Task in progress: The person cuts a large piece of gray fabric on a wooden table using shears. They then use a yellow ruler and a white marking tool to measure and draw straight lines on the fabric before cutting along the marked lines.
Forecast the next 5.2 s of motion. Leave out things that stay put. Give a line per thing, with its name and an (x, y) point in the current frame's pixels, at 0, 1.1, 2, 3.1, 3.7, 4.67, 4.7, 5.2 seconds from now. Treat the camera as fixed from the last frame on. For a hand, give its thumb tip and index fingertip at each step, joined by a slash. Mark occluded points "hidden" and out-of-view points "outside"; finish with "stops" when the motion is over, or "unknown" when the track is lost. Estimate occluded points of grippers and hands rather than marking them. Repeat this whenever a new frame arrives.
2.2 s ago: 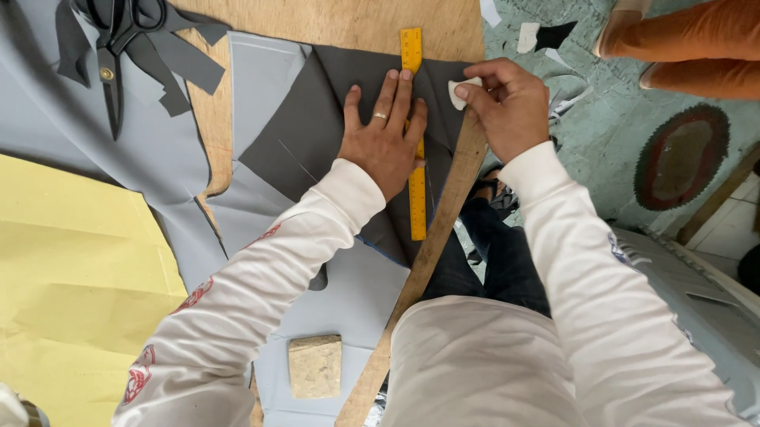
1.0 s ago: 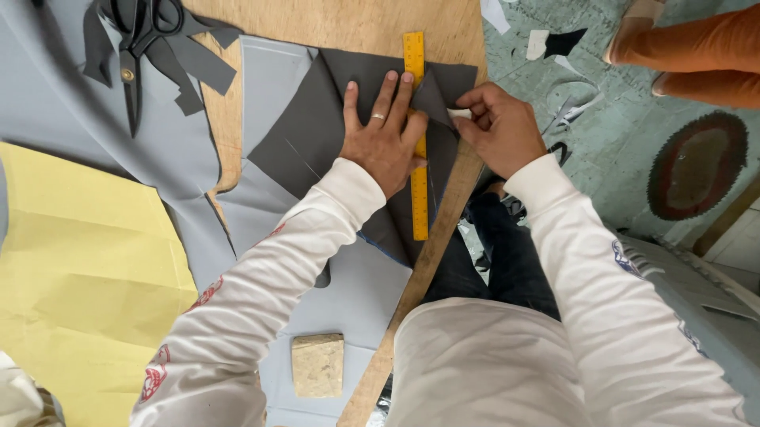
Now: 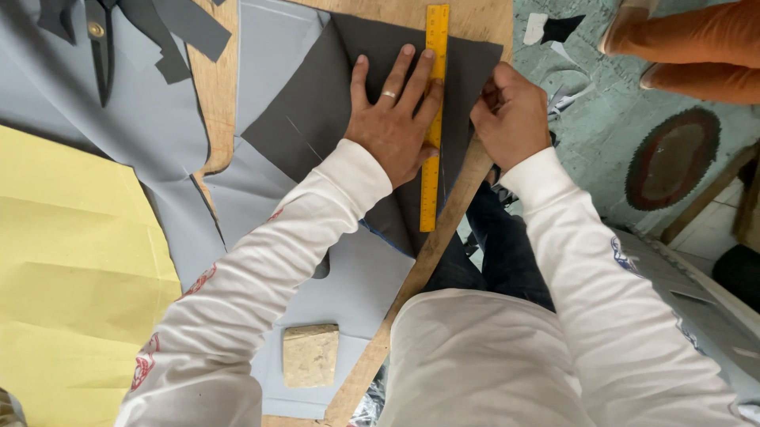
yellow ruler: (433, 119) (434, 126) (431, 157) (437, 189) (435, 193) (531, 231) (540, 223) (577, 110)
white tailor's chalk: hidden hidden (470, 126) (456, 167) (449, 199) (585, 315) (591, 310) (597, 230)
cut gray fabric trouser panel: (335, 235) (318, 231) (316, 225) (319, 233) (320, 234) (322, 236) (322, 233) (322, 241)
left hand: (433, 152)/(441, 80) (435, 149)/(441, 84) (434, 192)/(437, 136) (442, 213)/(440, 166) (440, 215)/(436, 167) (496, 79)/(458, 48) (493, 79)/(456, 47) (325, 118)/(312, 110)
right hand: (481, 100)/(488, 104) (471, 95)/(464, 89) (470, 130)/(484, 143) (458, 155)/(462, 161) (460, 190)/(451, 194) (587, 310)/(585, 307) (592, 307)/(588, 303) (603, 226)/(599, 214)

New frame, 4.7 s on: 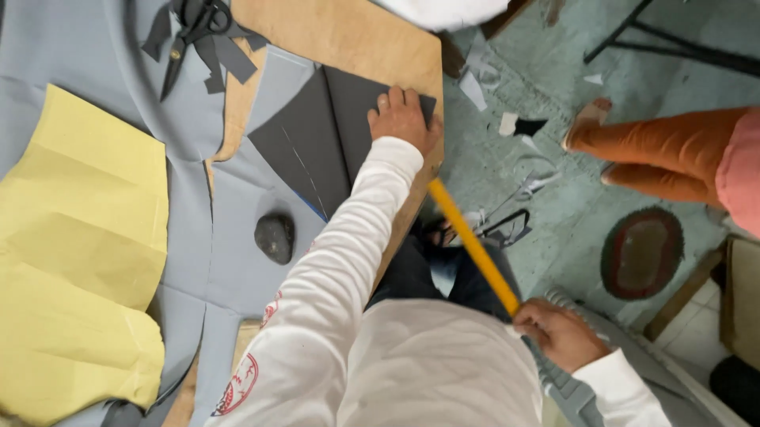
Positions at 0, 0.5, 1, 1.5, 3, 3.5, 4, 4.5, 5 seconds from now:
yellow ruler: (475, 248) (494, 153) (472, 116) (492, 123) outside outside outside outside outside
white tailor's chalk: (515, 330) (513, 250) (472, 218) (492, 223) outside outside outside outside hidden
cut gray fabric trouser panel: (291, 223) (292, 239) (292, 230) (293, 227) (308, 247) (306, 241) stops
left hand: (436, 126)/(411, 103) (311, 135)/(303, 130) (405, 150)/(394, 145) (382, 129)/(380, 131) (303, 160)/(280, 174) (383, 158)/(371, 153) (389, 161)/(378, 161) (416, 159)/(379, 157) (351, 347)/(330, 355)
right hand: (516, 327)/(514, 323) (517, 245)/(515, 237) (479, 213)/(477, 206) (497, 218)/(497, 212) outside outside outside outside outside

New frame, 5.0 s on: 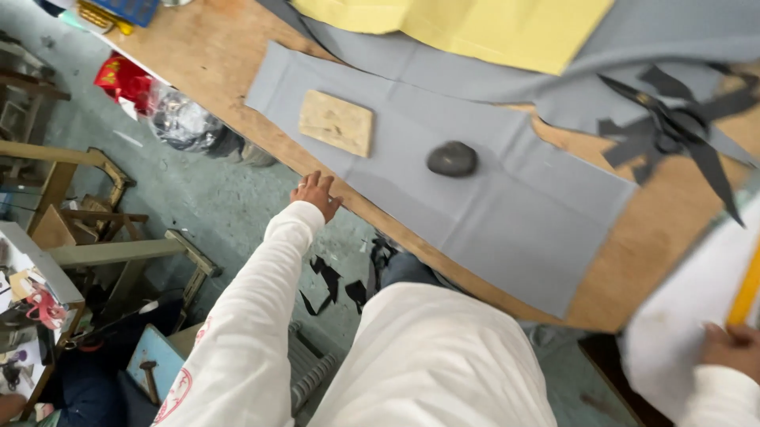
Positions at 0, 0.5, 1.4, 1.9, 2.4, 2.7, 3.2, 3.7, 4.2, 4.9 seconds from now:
yellow ruler: (749, 282) (560, 205) (311, 104) (289, 93) (273, 65) (276, 72) (272, 69) stops
white tailor's chalk: hidden hidden (305, 168) (273, 149) (272, 138) hidden hidden hidden hidden hidden
left hand: (342, 198)/(333, 176) (319, 187)/(317, 165) (283, 118)/(283, 94) (283, 83)/(291, 64) (267, 95)/(278, 94) (265, 99)/(267, 110) (269, 112)/(271, 90) (266, 132)/(266, 109) stops

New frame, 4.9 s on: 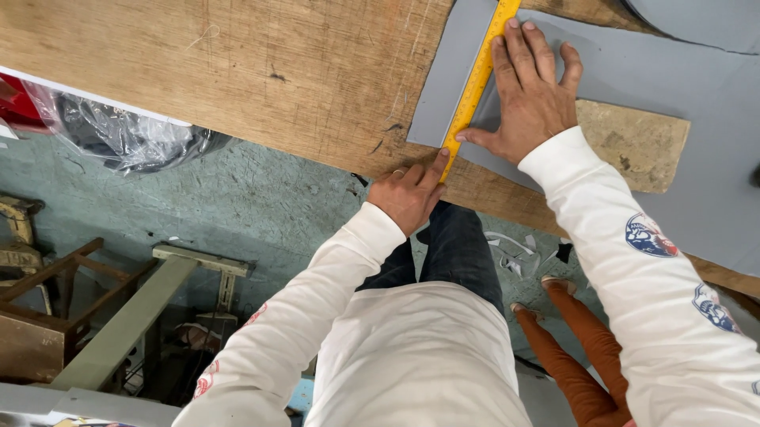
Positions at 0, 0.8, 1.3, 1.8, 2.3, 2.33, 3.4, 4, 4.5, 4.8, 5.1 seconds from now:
white tailor's chalk: hidden hidden hidden hidden hidden hidden (408, 137) (443, 99) (477, 12) (435, 136) (415, 127)
cut gray fabric trouser panel: (727, 172) outside outside outside outside outside outside stops
left hand: (444, 183)/(446, 152) (436, 105)/(426, 79) (442, 106)/(440, 94) (465, 111)/(462, 99) (473, 131)/(462, 91) (475, 132)/(462, 92) (412, 143)/(403, 124) (448, 100)/(445, 85) (474, 20)/(477, 16) (429, 138)/(425, 145) (421, 130)/(416, 126)
right hand: (461, 140)/(497, 36) (459, 135)/(492, 37) (459, 131)/(481, 27) (491, 95)/(486, 72) (477, 94)/(481, 35) (478, 95)/(482, 39) (464, 128)/(477, 78) (465, 130)/(477, 80) (462, 131)/(479, 82) stops

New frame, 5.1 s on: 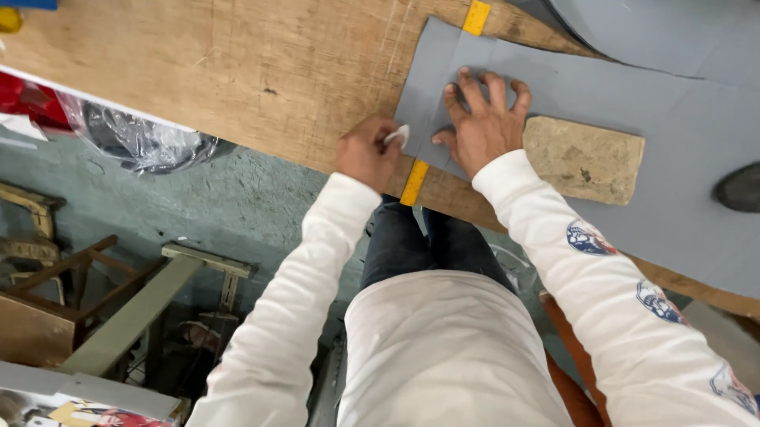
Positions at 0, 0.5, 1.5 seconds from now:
white tailor's chalk: (398, 135) (455, 31) (348, 99)
cut gray fabric trouser panel: (722, 196) (722, 196) (746, 199)
left hand: (402, 137)/(398, 134) (454, 36)/(446, 41) (422, 110)/(409, 102)

